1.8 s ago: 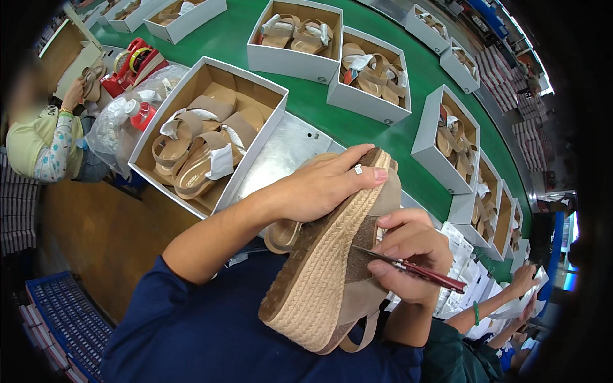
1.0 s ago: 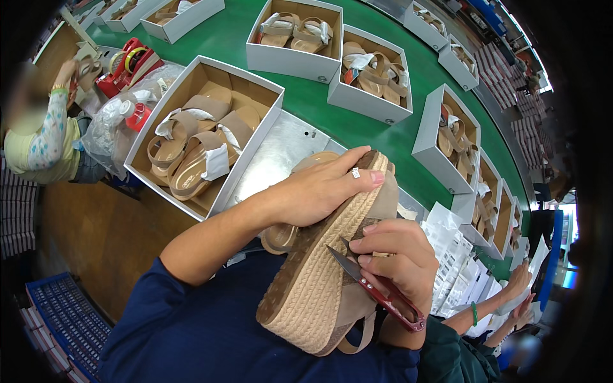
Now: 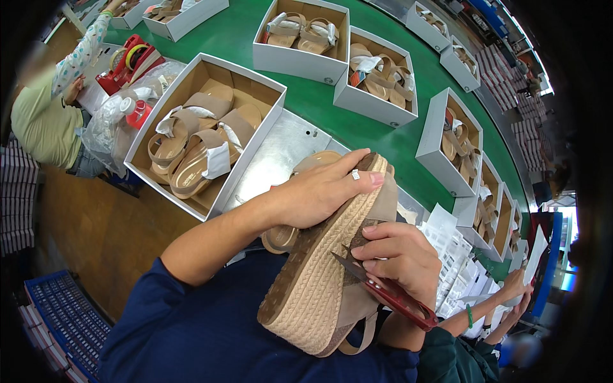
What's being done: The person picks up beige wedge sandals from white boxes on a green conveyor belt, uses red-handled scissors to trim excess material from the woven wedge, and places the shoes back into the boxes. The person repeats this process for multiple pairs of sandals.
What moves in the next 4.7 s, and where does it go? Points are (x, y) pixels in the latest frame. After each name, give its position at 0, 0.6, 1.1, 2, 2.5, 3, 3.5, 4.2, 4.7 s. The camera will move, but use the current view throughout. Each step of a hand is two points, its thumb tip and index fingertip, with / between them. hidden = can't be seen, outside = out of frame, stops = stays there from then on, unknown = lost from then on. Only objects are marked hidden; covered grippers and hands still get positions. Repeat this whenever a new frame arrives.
beige wedge sandal: (329, 256) (330, 255) (329, 252) (331, 252) (328, 253) (327, 252) (327, 251) (326, 250) (339, 183)
red-handled scissors: (387, 290) (388, 285) (383, 291) (390, 290) (409, 290) (404, 257) (394, 256) (398, 252) (343, 271)
left hand: (375, 176)/(360, 155) (382, 175)/(361, 152) (378, 173)/(358, 151) (376, 172)/(359, 153) (371, 170)/(355, 153) (365, 170)/(353, 155) (366, 168)/(352, 154) (362, 169)/(350, 156) (289, 135)/(283, 108)
right hand: (355, 274)/(372, 269) (353, 265)/(376, 262) (356, 265)/(371, 266) (358, 271)/(375, 266) (354, 271)/(380, 267) (356, 250)/(380, 238) (350, 248)/(371, 230) (355, 250)/(378, 231) (333, 243)/(343, 234)

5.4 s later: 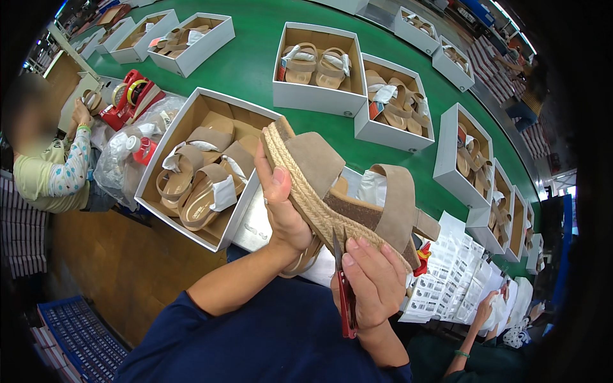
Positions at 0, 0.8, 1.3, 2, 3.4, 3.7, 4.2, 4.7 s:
beige wedge sandal: (345, 203) (340, 212) (365, 243) (360, 219) (445, 195) (416, 194) (391, 199) (484, 172)
beige wedge sandal with tag: (302, 259) (302, 259) (302, 259) (323, 198) (355, 156) (380, 182) (329, 178) (446, 132)
red-handled scissors: (344, 287) hidden hidden hidden (345, 236) stops
left hand: (281, 170)/(275, 134) (275, 164)/(283, 137) (345, 209)/(345, 157) (278, 196)/(309, 200) (309, 168)/(336, 160) (335, 189)/(367, 187) (301, 188)/(350, 174) (411, 288)/(439, 212)
right hand: (340, 269)/(342, 257) (412, 238)/(419, 225) (383, 246)/(333, 240) (378, 236)/(378, 213) (449, 237)/(441, 209) (415, 225)/(405, 202) (405, 228)/(407, 204) (455, 248)/(436, 198)

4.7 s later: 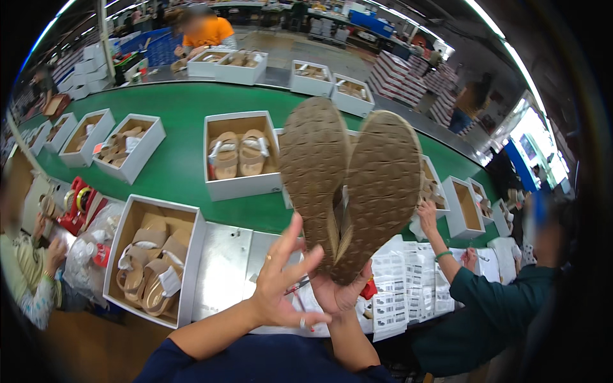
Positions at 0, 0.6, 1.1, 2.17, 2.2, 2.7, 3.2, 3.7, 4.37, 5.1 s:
beige wedge sandal: (378, 187) (477, 178) (474, 200) hidden hidden (466, 206) stops
beige wedge sandal with tag: (314, 177) (462, 166) (481, 195) hidden hidden (468, 196) stops
white shoebox with sandals: (430, 194) (430, 194) (430, 194) (428, 127) (419, 116) (154, 108) (167, 148) stops
white shoebox: (379, 171) (379, 171) (379, 171) (379, 171) (379, 171) (379, 171) (379, 171) (384, 169) (353, 181) (353, 181)
beige wedge sandal with tag: (373, 169) (373, 169) (373, 169) (373, 169) (373, 169) (373, 169) (373, 169) (373, 169) (373, 169) (339, 173)
beige wedge sandal: (395, 177) (395, 177) (395, 177) (395, 177) (395, 177) (395, 177) (395, 177) (395, 177) (357, 168) (369, 184)
left hand: (331, 309)/(317, 245) (267, 273)/(263, 259) (274, 286)/(264, 267) (282, 277)/(275, 260) (282, 277)/(275, 260) (281, 272)/(275, 256) (281, 280)/(275, 264) (279, 276)/(274, 262) (276, 275)/(270, 263) (295, 301)/(297, 287)
right hand: (372, 262)/(340, 230) (477, 217)/(474, 210) (474, 210)/(488, 204) (447, 163)/(442, 168) (444, 155)/(438, 160) (183, 133)/(171, 134) (115, 135)/(119, 134) (363, 184)/(368, 187) (351, 169)/(358, 182) (376, 175)/(382, 194)

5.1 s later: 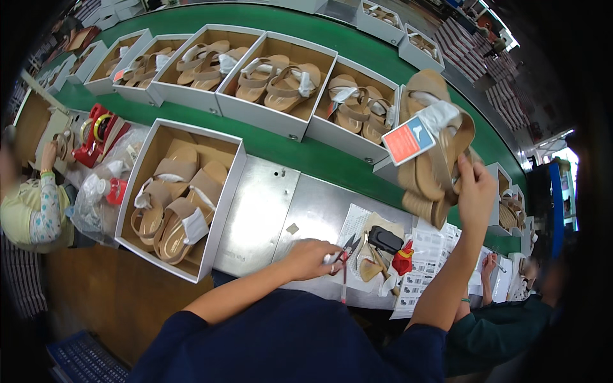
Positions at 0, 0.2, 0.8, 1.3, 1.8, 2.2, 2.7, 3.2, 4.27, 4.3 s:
beige wedge sandal with tag: (423, 139) (337, 186) (273, 217) (274, 220) (285, 230) (281, 231) (281, 232) (279, 233) (285, 236) (287, 230)
beige wedge sandal: (450, 163) (365, 215) (308, 231) (337, 237) (359, 245) (359, 247) (357, 248) (388, 244) (369, 250) (370, 247)
left hand: (334, 262)/(338, 247) (286, 229)/(282, 204) (271, 240)/(254, 208) (258, 237)/(256, 219) (264, 259)/(264, 222) (256, 256)/(265, 223) (257, 250)/(267, 219) (157, 262)/(237, 202) (280, 250)/(268, 196) (281, 247)/(268, 194)
right hand: (460, 156)/(458, 178) (376, 200)/(382, 214) (319, 252)/(332, 229) (345, 251)/(329, 242) (372, 264)/(353, 246) (383, 266)/(367, 244) (393, 263)/(376, 236) (402, 264)/(386, 234) (381, 268)/(393, 227) (381, 268)/(393, 226)

